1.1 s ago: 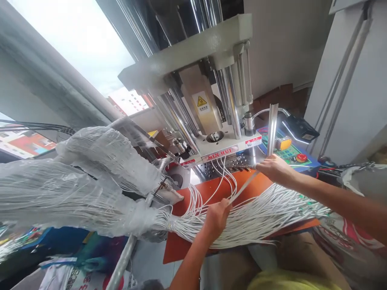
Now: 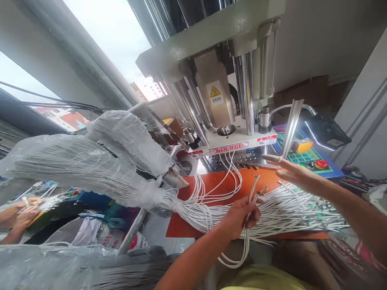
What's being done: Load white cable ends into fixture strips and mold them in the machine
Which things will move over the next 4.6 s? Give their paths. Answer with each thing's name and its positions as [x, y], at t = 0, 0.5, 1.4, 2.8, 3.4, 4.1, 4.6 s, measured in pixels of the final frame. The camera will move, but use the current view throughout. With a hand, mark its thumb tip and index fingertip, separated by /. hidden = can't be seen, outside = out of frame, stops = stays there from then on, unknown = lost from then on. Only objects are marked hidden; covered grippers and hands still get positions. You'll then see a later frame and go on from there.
metal fixture strip: [254, 165] [254, 165] [254, 165] [254, 173] [256, 173] stops
small bunch of white cables: [244, 246] [253, 247] [242, 237] [247, 235] [247, 237] [249, 232] [250, 231]
left hand: [257, 204]/[263, 205] [264, 197]/[267, 202] [243, 184]/[242, 183] [257, 188]/[258, 189] [257, 187]/[256, 188] [247, 180]/[246, 179] [254, 184]/[253, 184]
right hand: [275, 177]/[262, 161] [261, 187]/[247, 178] [282, 184]/[278, 175] [261, 184]/[260, 184] [262, 184]/[260, 183] [256, 186]/[261, 184] [256, 186]/[260, 184]

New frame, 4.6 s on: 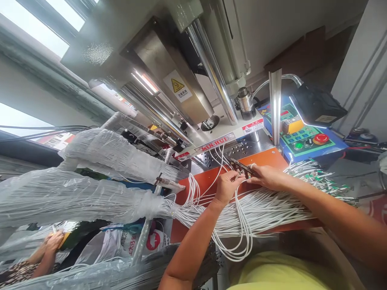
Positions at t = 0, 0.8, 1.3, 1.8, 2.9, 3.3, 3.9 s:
small bunch of white cables: [245, 230] [244, 228] [238, 225] [237, 222] stops
left hand: [245, 178]/[245, 177] [243, 174]/[243, 172] [226, 173]/[224, 165] [233, 174]/[237, 172] [233, 170]/[235, 167] [229, 169]/[230, 168] [230, 168]/[233, 168]

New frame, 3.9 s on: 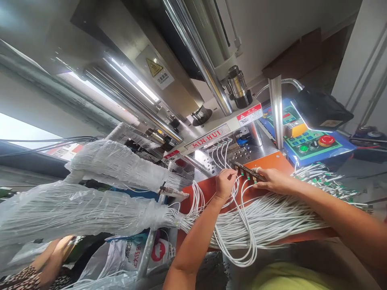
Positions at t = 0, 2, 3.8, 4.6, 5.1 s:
metal fixture strip: [252, 173] [271, 172] [271, 172] [271, 172] [271, 176]
metal fixture strip: [220, 144] [222, 155] hidden [251, 152] [265, 153]
small bunch of white cables: [248, 230] [236, 217] [236, 217] [236, 217] [252, 232]
small bunch of white cables: [221, 160] [231, 171] [230, 169] [175, 179] [188, 191]
left hand: [234, 174]/[238, 174] [227, 158]/[226, 160] [223, 155]/[226, 159] [155, 169]/[152, 171] [242, 179]/[246, 167]
right hand: [254, 185]/[257, 180] [222, 157]/[229, 157] unknown

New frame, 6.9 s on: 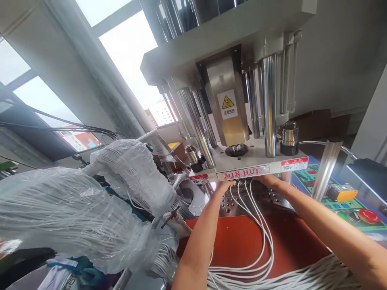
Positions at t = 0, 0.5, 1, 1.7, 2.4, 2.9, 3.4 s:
metal fixture strip: [245, 182] [243, 182] [247, 180] [254, 180] [255, 182] [253, 181] [249, 181]
small bunch of white cables: [264, 234] [266, 233] [266, 234] [265, 239] stops
left hand: [236, 182]/[232, 178] [233, 178]/[234, 176] [232, 180]/[234, 179] [252, 188]/[257, 182] [250, 185]/[255, 183] [249, 186]/[254, 184] [250, 192]/[248, 182]

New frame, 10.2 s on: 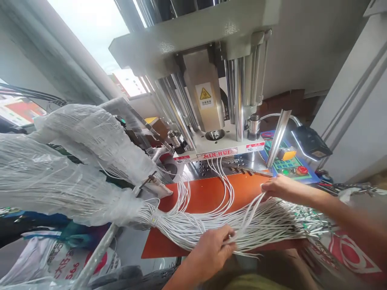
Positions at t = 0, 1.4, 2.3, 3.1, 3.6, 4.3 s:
metal fixture strip: [250, 171] [244, 171] [249, 188] stops
small bunch of white cables: [245, 222] [239, 251] [244, 257] [245, 255] [243, 249] [243, 246]
left hand: [236, 247]/[236, 241] [246, 201]/[243, 200] [257, 208]/[259, 208] [257, 206]/[257, 204] [249, 197]/[245, 201] [250, 201]/[246, 202]
right hand: [266, 195]/[272, 200] [259, 174]/[255, 173] [261, 203]/[252, 197] [261, 204]/[255, 200] [253, 206]/[253, 197] [254, 206]/[252, 194]

